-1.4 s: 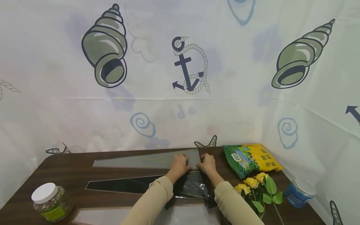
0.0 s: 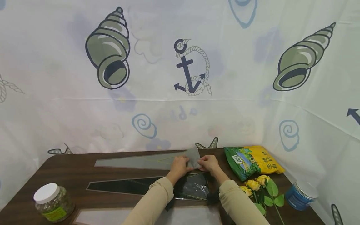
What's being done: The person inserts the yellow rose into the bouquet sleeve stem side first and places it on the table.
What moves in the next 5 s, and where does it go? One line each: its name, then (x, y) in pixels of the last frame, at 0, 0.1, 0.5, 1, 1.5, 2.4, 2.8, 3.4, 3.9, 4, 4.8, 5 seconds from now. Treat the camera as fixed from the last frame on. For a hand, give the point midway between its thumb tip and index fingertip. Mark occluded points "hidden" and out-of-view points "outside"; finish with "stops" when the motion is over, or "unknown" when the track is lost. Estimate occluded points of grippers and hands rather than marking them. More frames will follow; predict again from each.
yellow rose: hidden hidden hidden hidden hidden hidden (246, 213) (249, 217) (238, 196) (235, 179) (236, 143) (233, 144)
left hand: (187, 164) (187, 161) (187, 156) (188, 155) (186, 154) stops

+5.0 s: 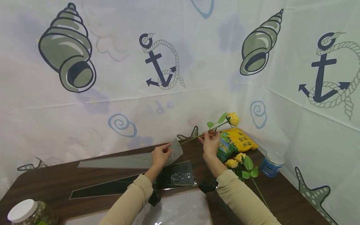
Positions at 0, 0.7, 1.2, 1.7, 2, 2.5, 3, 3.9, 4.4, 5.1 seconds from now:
grey bouquet sleeve: (133, 161) (133, 164) (134, 164) (137, 163) (137, 163) (137, 165) stops
yellow rose: (211, 130) (197, 135) (193, 140) (190, 140) (187, 142) (187, 143) (184, 145) (184, 145) (183, 147) (182, 148)
left hand: (167, 146) (170, 145) (172, 144) (174, 144) (175, 143) (175, 144) (176, 144) stops
right hand: (203, 131) (188, 138) (187, 138) (189, 138) (186, 141) (186, 138) (182, 142) (187, 141) (189, 139) (191, 138)

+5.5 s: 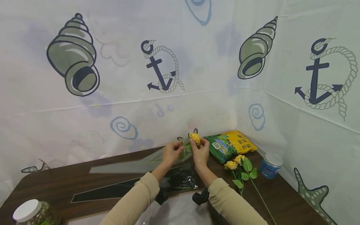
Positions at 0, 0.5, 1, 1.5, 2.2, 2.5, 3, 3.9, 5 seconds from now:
yellow rose: (182, 150) (181, 150) (178, 150) (176, 152) (176, 154) (175, 155) (172, 152) (167, 155) (163, 156)
left hand: (179, 144) (178, 142) (176, 141) (175, 141) (175, 142) (176, 142) (168, 151) (167, 152) (161, 154)
right hand: (190, 139) (187, 140) (185, 141) (183, 144) (180, 149) (180, 150) (183, 147) (178, 149) (182, 150)

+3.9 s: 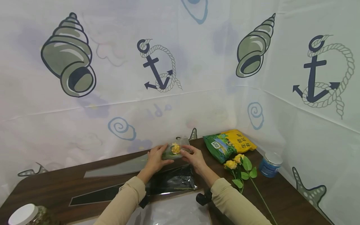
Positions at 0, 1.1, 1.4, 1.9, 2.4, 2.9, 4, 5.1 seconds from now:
black bouquet sleeve: (116, 192) (116, 192) (116, 192) (116, 192) (116, 192) (123, 191) (122, 190) (132, 185)
yellow rose: (165, 154) (162, 156) (162, 157) (158, 155) (152, 155) stops
left hand: (166, 152) (160, 154) (159, 157) (156, 154) (173, 174) (176, 181) (175, 178) (180, 167)
right hand: (177, 149) (181, 149) (181, 155) (185, 156) (189, 172) (188, 180) (185, 176) (184, 173)

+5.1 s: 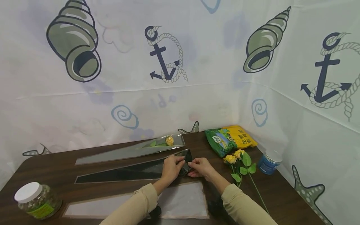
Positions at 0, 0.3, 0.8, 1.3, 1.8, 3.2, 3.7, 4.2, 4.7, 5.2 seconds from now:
black bouquet sleeve: (139, 171) (138, 173) (142, 164) (146, 166) (150, 165) (149, 166) (153, 165) (152, 170) (151, 171) (153, 168)
yellow rose: (236, 178) (236, 178) (236, 178) (236, 178) (241, 184) (225, 139) (218, 142) (213, 146) (209, 146) (205, 149)
left hand: (180, 158) (180, 157) (179, 155) (177, 156) (180, 157) (179, 157) (181, 154) (184, 152) stops
right hand: (184, 164) (185, 163) (186, 163) (208, 157) (236, 192) (212, 141) (202, 146) (198, 147) (200, 146) (194, 150)

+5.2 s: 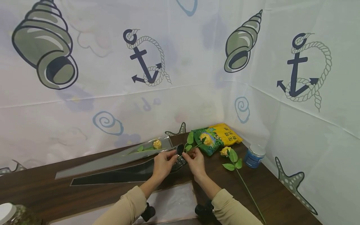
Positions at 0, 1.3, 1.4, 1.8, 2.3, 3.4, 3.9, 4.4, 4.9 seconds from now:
black bouquet sleeve: (132, 174) (131, 179) (131, 179) (132, 180) (132, 180) (132, 180) (129, 180) (127, 177) (126, 182)
yellow rose: (190, 150) (182, 153) (182, 153) (184, 153) (183, 154) (181, 159) (178, 160) (175, 161) (169, 162)
left hand: (173, 153) (174, 152) (174, 152) (175, 153) (175, 152) (176, 151) (174, 149) (173, 148) (163, 159)
right hand: (181, 151) (183, 151) (183, 151) (188, 147) (190, 145) (186, 147) (183, 149) (177, 155) (180, 153)

